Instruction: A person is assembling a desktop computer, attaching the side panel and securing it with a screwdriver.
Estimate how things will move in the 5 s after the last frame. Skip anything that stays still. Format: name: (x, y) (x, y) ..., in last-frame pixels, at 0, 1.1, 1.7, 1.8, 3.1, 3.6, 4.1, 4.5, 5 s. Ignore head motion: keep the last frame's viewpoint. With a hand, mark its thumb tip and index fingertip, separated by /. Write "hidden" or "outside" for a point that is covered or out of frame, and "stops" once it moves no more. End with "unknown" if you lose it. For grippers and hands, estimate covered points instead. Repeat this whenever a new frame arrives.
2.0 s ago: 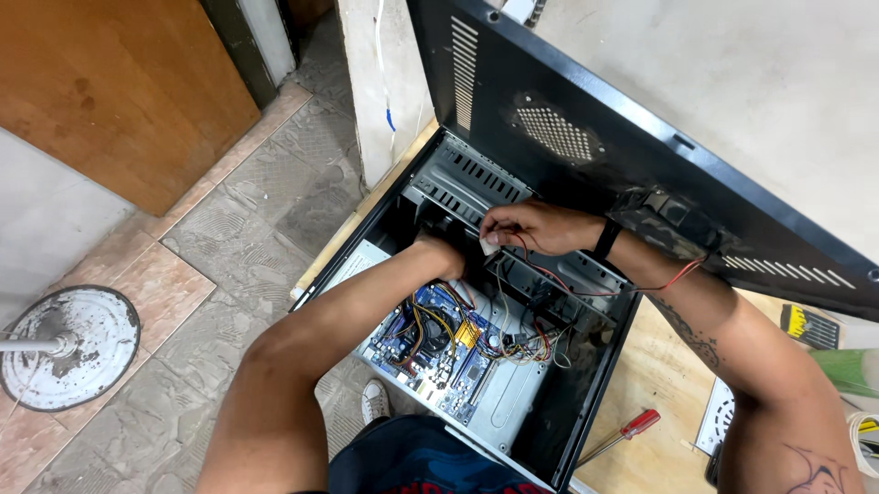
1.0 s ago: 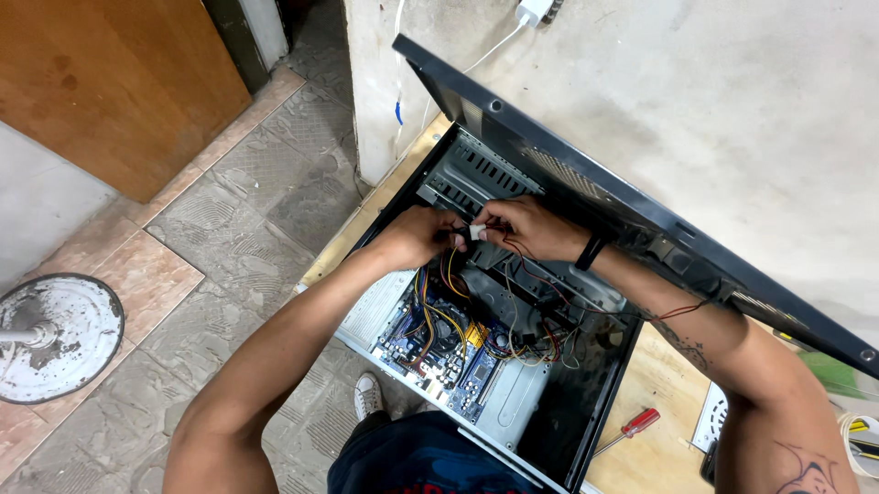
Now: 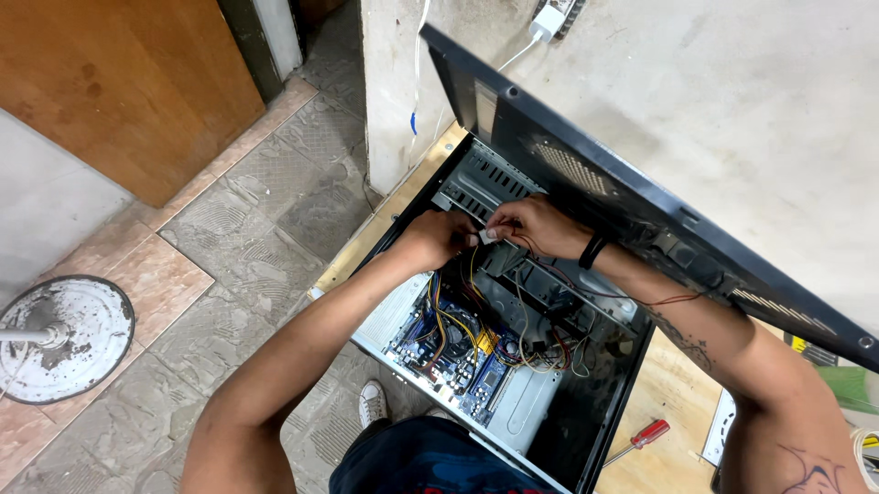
black vented side panel: (625, 206) (646, 223) (672, 224) (666, 231) (521, 305) (509, 301) (507, 304) (504, 318) (517, 293)
white fan connector with red and black wires: (489, 236) (479, 250) (488, 276) (488, 276) hidden hidden hidden hidden hidden
power connector with yellow and black wires: (472, 240) (468, 256) (484, 285) (484, 285) hidden hidden hidden hidden hidden
left hand: (475, 238)/(472, 233) (481, 93)/(443, 15) (498, 48)/(460, 43) (497, 58)/(457, 46) (361, 302)/(387, 257) (370, 296)/(393, 261) (368, 295)/(387, 266) (363, 363)/(373, 280) (378, 334)/(375, 281)
right hand: (487, 231)/(488, 233) (481, 257)/(480, 234) (614, 328)/(596, 300) (648, 323)/(627, 318) (619, 431)/(643, 414) (606, 409)/(627, 399) (597, 403)/(621, 393) (530, 474)/(597, 425) (536, 457)/(593, 420)

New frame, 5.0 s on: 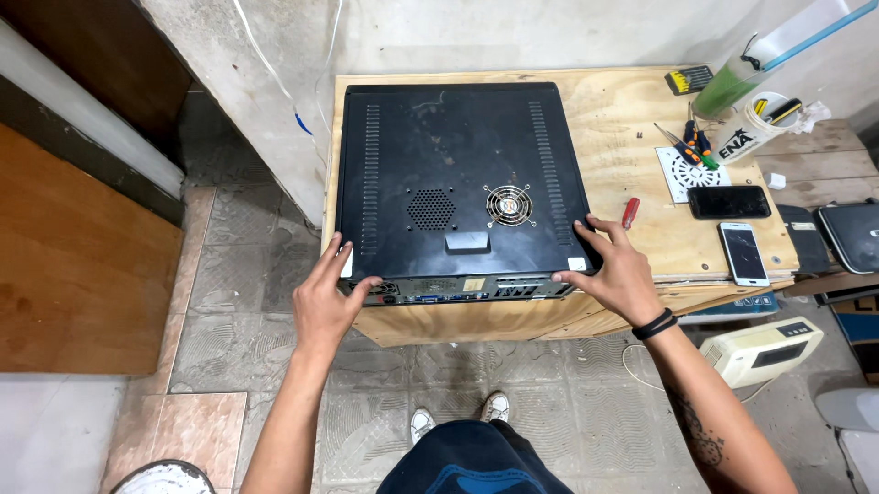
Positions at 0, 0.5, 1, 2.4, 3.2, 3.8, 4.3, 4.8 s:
black vented side panel: (457, 178) (458, 177) (461, 180) (441, 196) (470, 191) (471, 192) (464, 192) (456, 191)
left hand: (383, 279)/(352, 245) (388, 283)/(353, 251) (484, 166)/(464, 122) (534, 108)/(516, 90) (360, 92)/(382, 100) (386, 102)/(387, 97) (454, 102)/(446, 88) (458, 108)/(447, 93)
right hand: (556, 279)/(574, 226) (555, 274)/(580, 228) (555, 276)/(569, 232) (535, 290)/(555, 236) (363, 312)/(363, 245) (368, 306)/(372, 246) (429, 296)/(457, 236) (433, 292)/(441, 251)

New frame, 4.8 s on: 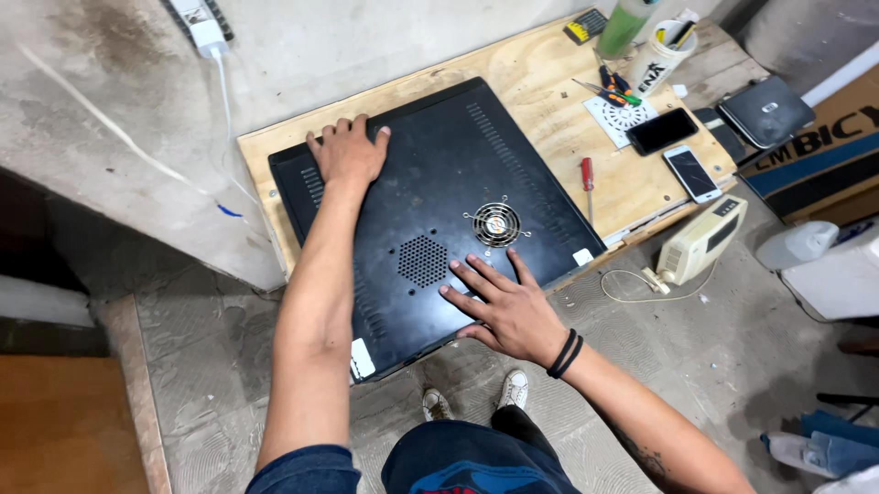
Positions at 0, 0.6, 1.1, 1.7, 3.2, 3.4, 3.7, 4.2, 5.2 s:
left hand: (386, 131)/(365, 118) (225, 306)/(225, 300) unknown
right hand: (453, 339)/(442, 293) (626, 262)/(619, 259) (638, 243)/(625, 236) (631, 229)/(623, 217) (598, 155)/(591, 149) (576, 129)/(569, 126) (556, 109)/(548, 105) (562, 104)/(555, 107) (575, 192)/(567, 185)

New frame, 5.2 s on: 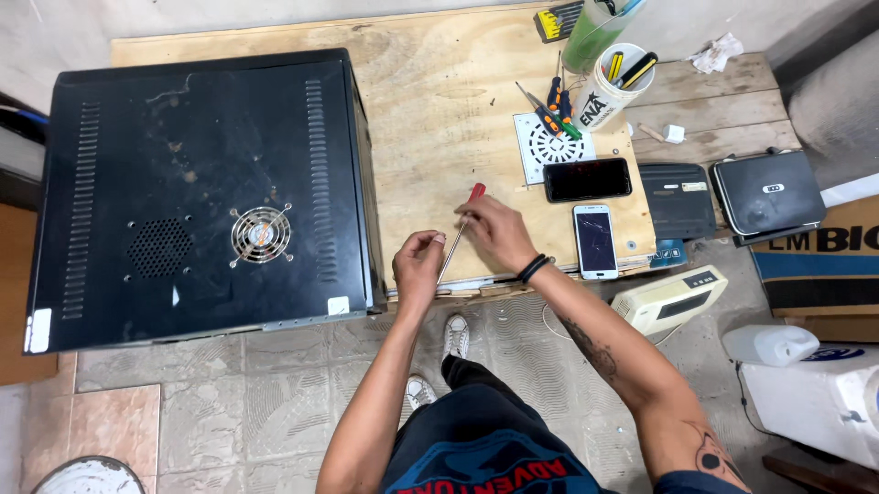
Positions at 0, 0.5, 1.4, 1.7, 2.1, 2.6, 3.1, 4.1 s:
red-handled screwdriver: (461, 226) (467, 220) (480, 363) (489, 409) (493, 438) (471, 420) (403, 400) (350, 381)
small metal screw: hidden hidden (417, 333) (432, 388) (434, 416) (411, 385) (382, 315) (348, 288)
left hand: (442, 239)/(444, 235) (429, 290)/(428, 284) (406, 315)/(416, 306) (425, 365)/(435, 356) (426, 390)/(438, 384) (407, 362)/(419, 354) (389, 307)/(403, 299) (357, 281)/(372, 275)
right hand: (463, 221)/(457, 209) (487, 207)/(483, 197) (498, 390)/(496, 379) (510, 438)/(508, 424) (514, 469)/(512, 455) (488, 453)/(491, 437) (403, 446)/(412, 417) (353, 436)/(361, 391)

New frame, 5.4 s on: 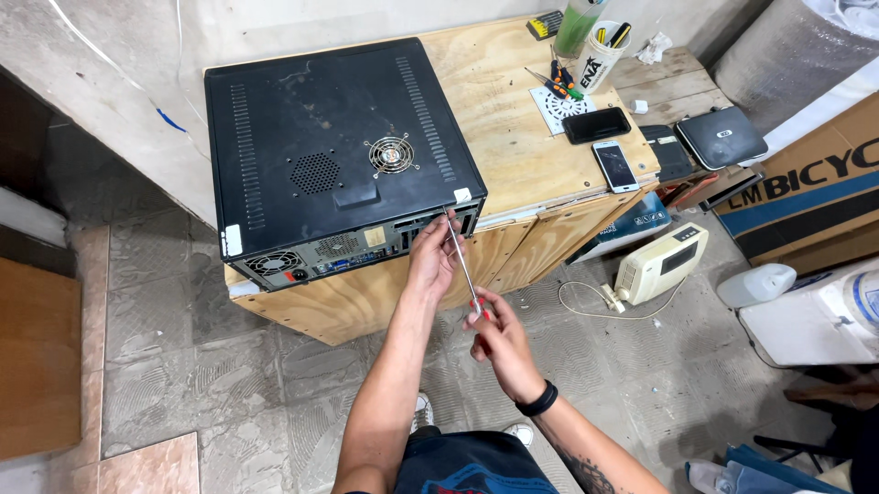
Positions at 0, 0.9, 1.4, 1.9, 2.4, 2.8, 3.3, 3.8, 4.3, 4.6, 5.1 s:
right hand: (471, 317)/(472, 290) (481, 319)/(478, 285) (486, 314)/(481, 284) (493, 302)/(478, 281) (488, 330)/(491, 299) (501, 310)/(480, 300) (500, 305)/(482, 333) (493, 315)/(499, 298) (491, 314)/(497, 295) (488, 313)/(489, 301) (470, 330)/(489, 302)

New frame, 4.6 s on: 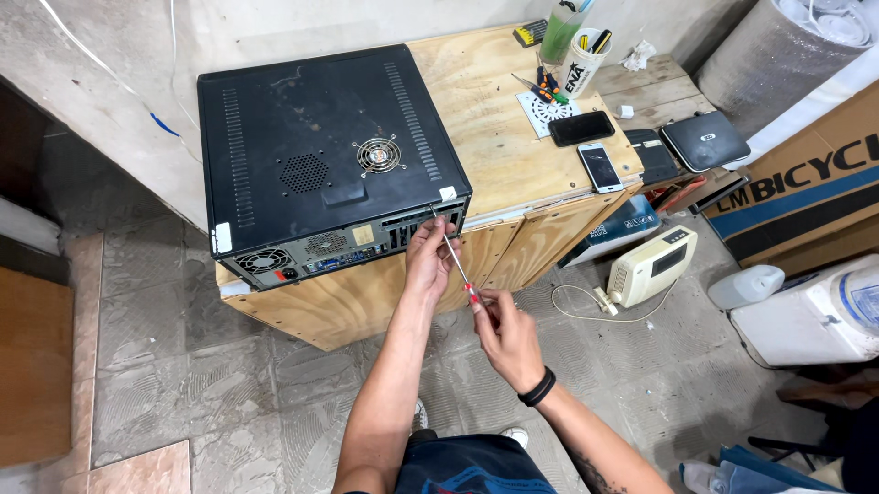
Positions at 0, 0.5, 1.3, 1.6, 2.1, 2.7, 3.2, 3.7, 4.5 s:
right hand: (476, 309)/(477, 298) (459, 325)/(477, 299) (466, 295)/(451, 302) (454, 326)/(462, 301) (470, 300)/(454, 300) (466, 294)/(446, 303) (454, 327)/(461, 305) (471, 299)/(452, 304) (493, 306)/(480, 302)

